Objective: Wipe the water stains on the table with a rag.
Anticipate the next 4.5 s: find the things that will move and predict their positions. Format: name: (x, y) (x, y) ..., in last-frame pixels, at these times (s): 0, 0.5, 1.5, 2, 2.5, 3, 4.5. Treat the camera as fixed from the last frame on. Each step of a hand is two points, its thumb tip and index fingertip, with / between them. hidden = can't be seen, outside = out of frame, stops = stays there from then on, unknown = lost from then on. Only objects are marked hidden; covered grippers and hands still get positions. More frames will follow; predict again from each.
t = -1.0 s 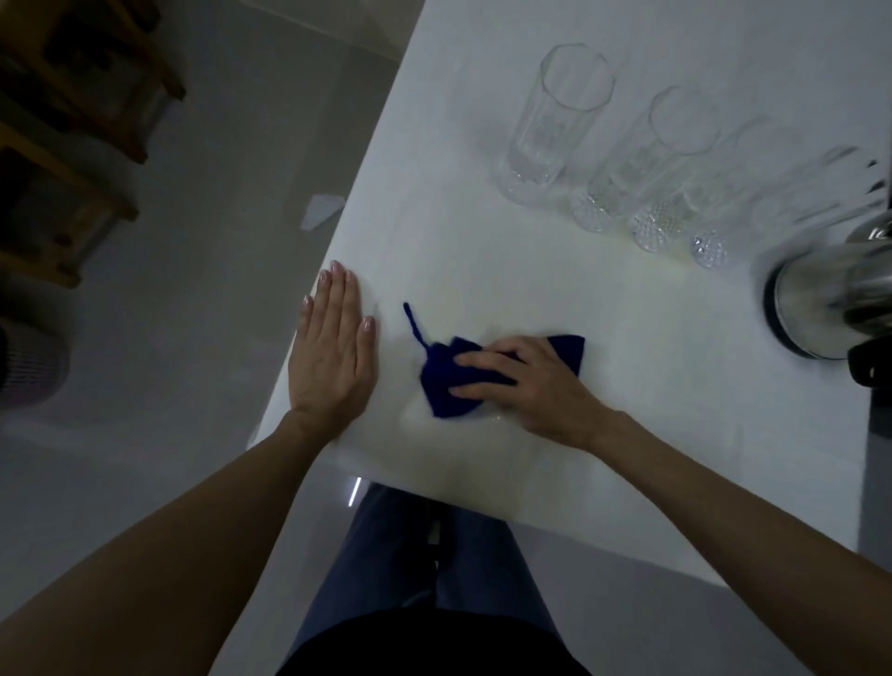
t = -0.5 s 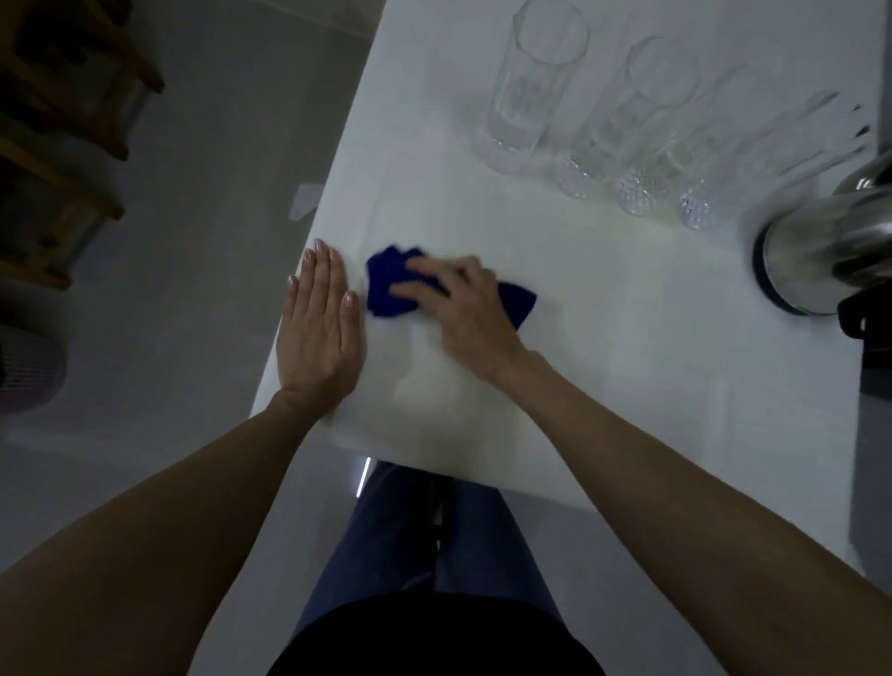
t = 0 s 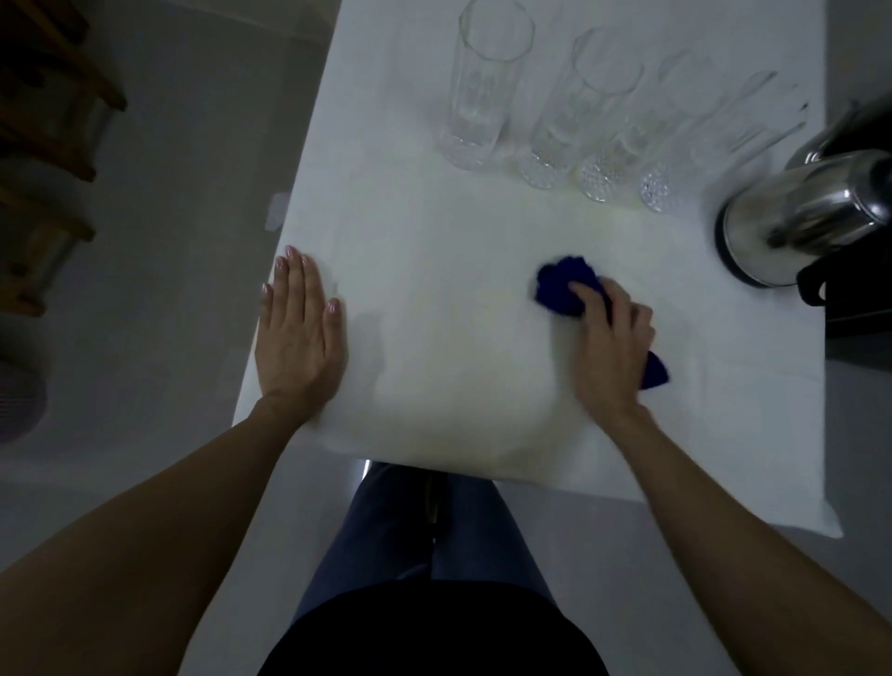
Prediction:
dark blue rag: (596, 315) (583, 410) (594, 264) (508, 230) (458, 347) (417, 378) (752, 375)
left hand: (327, 301)/(300, 259) (328, 302)/(303, 259) (337, 302)/(304, 259) (331, 301)/(302, 261) (323, 299)/(299, 258) (322, 301)/(301, 258) (744, 379)/(755, 333)
right hand: (600, 328)/(582, 286) (600, 418)/(565, 396) (572, 272)/(579, 231) (497, 246)/(491, 186) (477, 350)/(431, 350) (420, 392)/(386, 382) (770, 398)/(784, 371)

